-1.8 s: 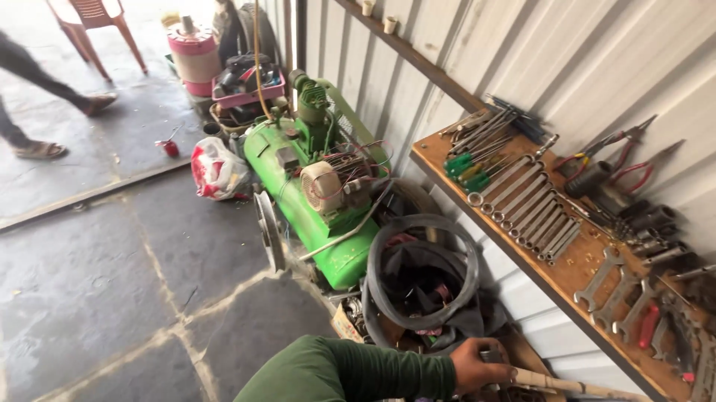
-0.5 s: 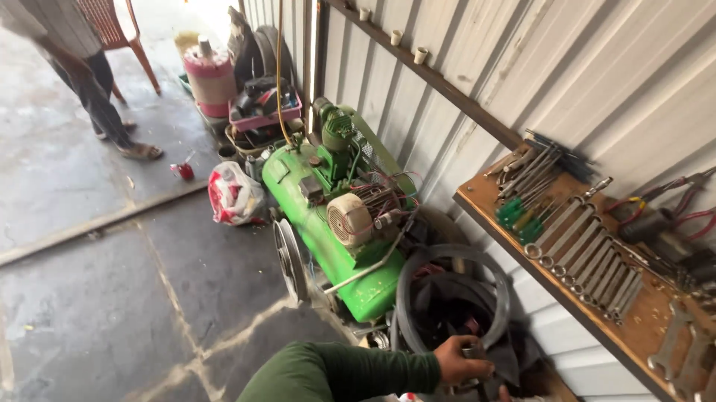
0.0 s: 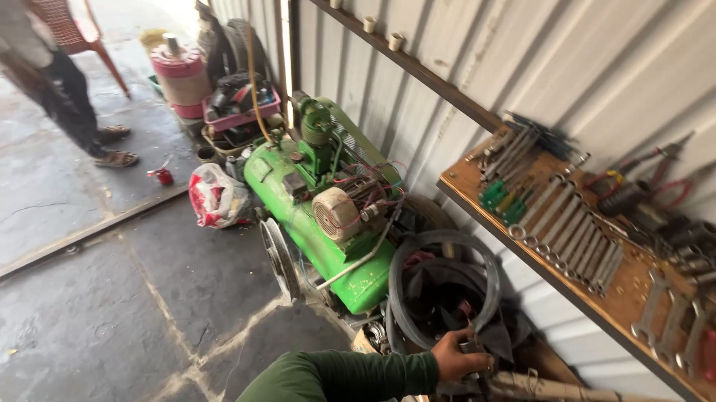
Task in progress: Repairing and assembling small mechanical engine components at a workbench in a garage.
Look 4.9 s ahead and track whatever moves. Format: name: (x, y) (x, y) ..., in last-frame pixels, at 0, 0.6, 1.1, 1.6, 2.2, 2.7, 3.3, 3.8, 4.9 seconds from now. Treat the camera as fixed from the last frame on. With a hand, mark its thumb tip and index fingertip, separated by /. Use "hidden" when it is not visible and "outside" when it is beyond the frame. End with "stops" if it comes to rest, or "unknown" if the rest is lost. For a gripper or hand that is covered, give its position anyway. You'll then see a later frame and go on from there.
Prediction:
black metal puller tool with T-handle: (474, 347) (440, 356) (444, 339) (445, 344) (451, 350) (448, 351) (449, 349) (446, 350) (454, 353)
left hand: (490, 360)/(481, 356) (458, 367)/(457, 360) (457, 345)/(450, 345) (462, 354)/(457, 354) (466, 361)/(460, 358) (466, 361)/(460, 358) (463, 358)/(456, 355) (462, 357)/(456, 355) (467, 362)/(459, 359)

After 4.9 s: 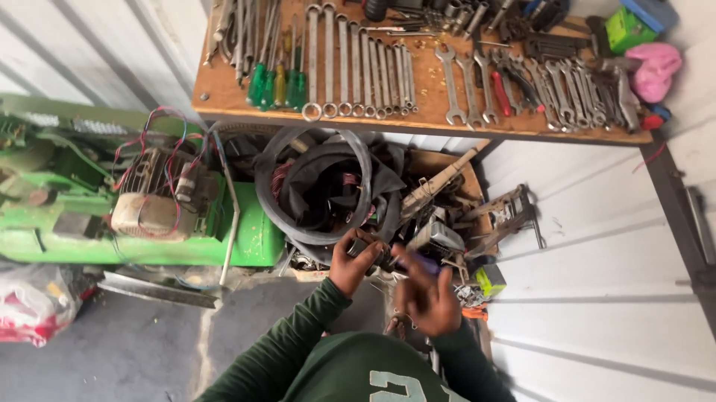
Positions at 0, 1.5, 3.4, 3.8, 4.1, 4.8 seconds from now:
black metal puller tool with T-handle: (364, 247) (365, 240) (323, 245) (322, 249) (312, 261) (286, 263)
large open-ended steel wrench: (397, 319) (385, 303) hidden (363, 253) (355, 269) (336, 258)
left hand: (378, 245)/(371, 246) (380, 234)/(375, 232) (321, 234)/(325, 230) (321, 242)/(306, 228) (292, 260)/(309, 246) (271, 252)/(290, 247)
right hand: (452, 268)/(394, 254) (387, 289)/(383, 288) unknown

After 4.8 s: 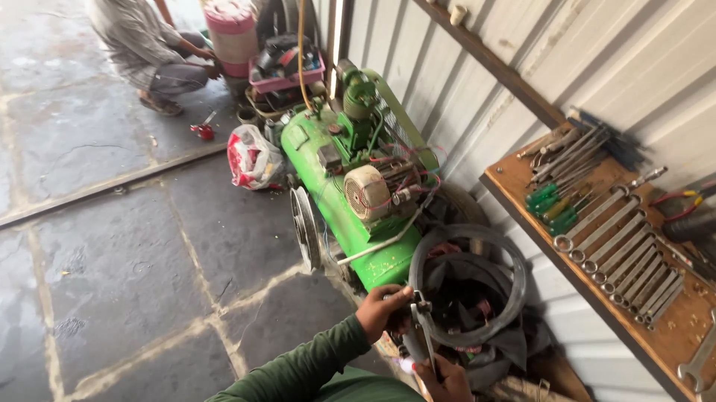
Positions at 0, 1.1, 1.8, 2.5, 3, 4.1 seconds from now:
black metal puller tool with T-handle: (405, 305) (385, 342) (384, 343) (418, 320) (430, 324) (366, 327)
large open-ended steel wrench: (427, 341) (644, 307) (637, 302) (646, 300) (646, 300) (641, 290)
left hand: (408, 288)/(415, 298) (376, 326)/(381, 333) (381, 328)/(384, 334) (417, 303)/(416, 311) (428, 309)/(421, 315) (364, 310)/(365, 322)
right hand: (423, 361)/(427, 370) (624, 310)/(643, 313) (617, 322)/(629, 322) (425, 355)/(419, 352) (469, 362)/(450, 339) (614, 317)/(624, 323)

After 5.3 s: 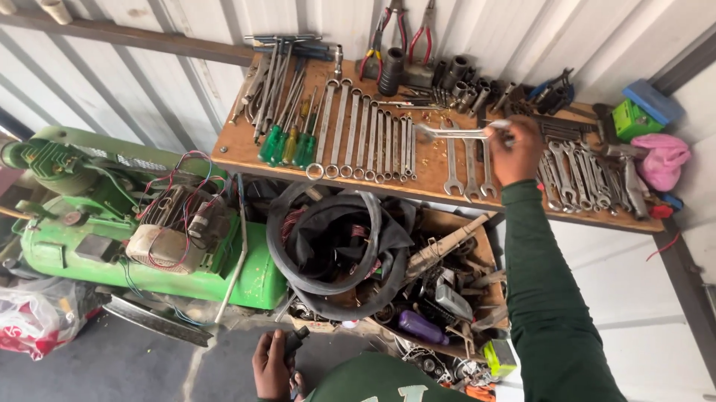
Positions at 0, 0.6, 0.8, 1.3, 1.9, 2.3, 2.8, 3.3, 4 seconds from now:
black metal puller tool with T-handle: (293, 341) (286, 354) (280, 368) (257, 390) (297, 328) (319, 281) (323, 279) (326, 292) (324, 314)
large open-ended steel wrench: (461, 134) (442, 175) (433, 176) (415, 181) hidden hidden hidden hidden hidden
left hand: (278, 333)/(287, 341) (270, 346)/(280, 350) (273, 368)/(270, 356) (248, 381)/(247, 380) (287, 325)/(292, 325) (294, 291)/(303, 293) (304, 280)/(305, 276) (303, 292)/(308, 291) (311, 295)/(318, 295)
right hand: (485, 129)/(499, 129) (449, 130)/(447, 118) (431, 137)/(429, 127) (418, 146)/(426, 136) (408, 212)/(405, 208) (349, 299)/(348, 299) (367, 265)/(337, 293) (342, 279)/(330, 281) (318, 311)/(312, 288)

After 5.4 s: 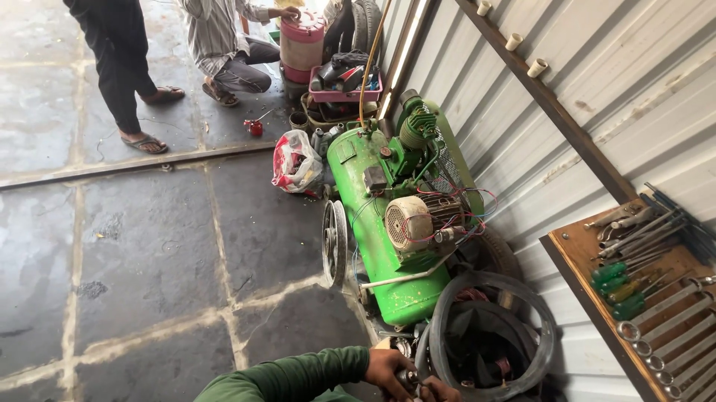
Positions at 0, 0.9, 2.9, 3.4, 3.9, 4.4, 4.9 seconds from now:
black metal puller tool with T-handle: (408, 380) (403, 354) hidden hidden hidden hidden hidden
left hand: (407, 401)/(410, 390) (406, 371)/(400, 359) outside (422, 381)/(423, 379) (434, 387)/(436, 384) outside (396, 395)/(418, 362)
right hand: (420, 384)/(421, 384) (411, 369)/(411, 372) outside outside outside outside outside

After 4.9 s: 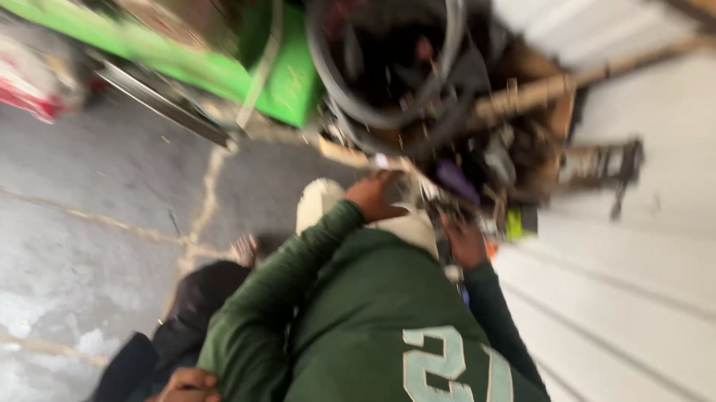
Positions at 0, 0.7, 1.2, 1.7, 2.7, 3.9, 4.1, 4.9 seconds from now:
black metal puller tool with T-handle: hidden (383, 199) (380, 187) (368, 174) (400, 229) (418, 234) (410, 212) (417, 187)
left hand: (407, 212)/(407, 170) (388, 208)/(385, 192) (388, 194)/(374, 188) (372, 182)/(362, 180) (407, 239)/(399, 232) (414, 244)/(406, 230) (418, 226)/(404, 219) (428, 207)/(412, 199)
right hand: (445, 227)/(446, 229) (402, 214)/(411, 235) (394, 208)/(394, 221) (376, 203)/(396, 205) (396, 185)/(398, 177) (428, 195)/(419, 196) (416, 211)/(417, 203) (427, 185)/(420, 167)

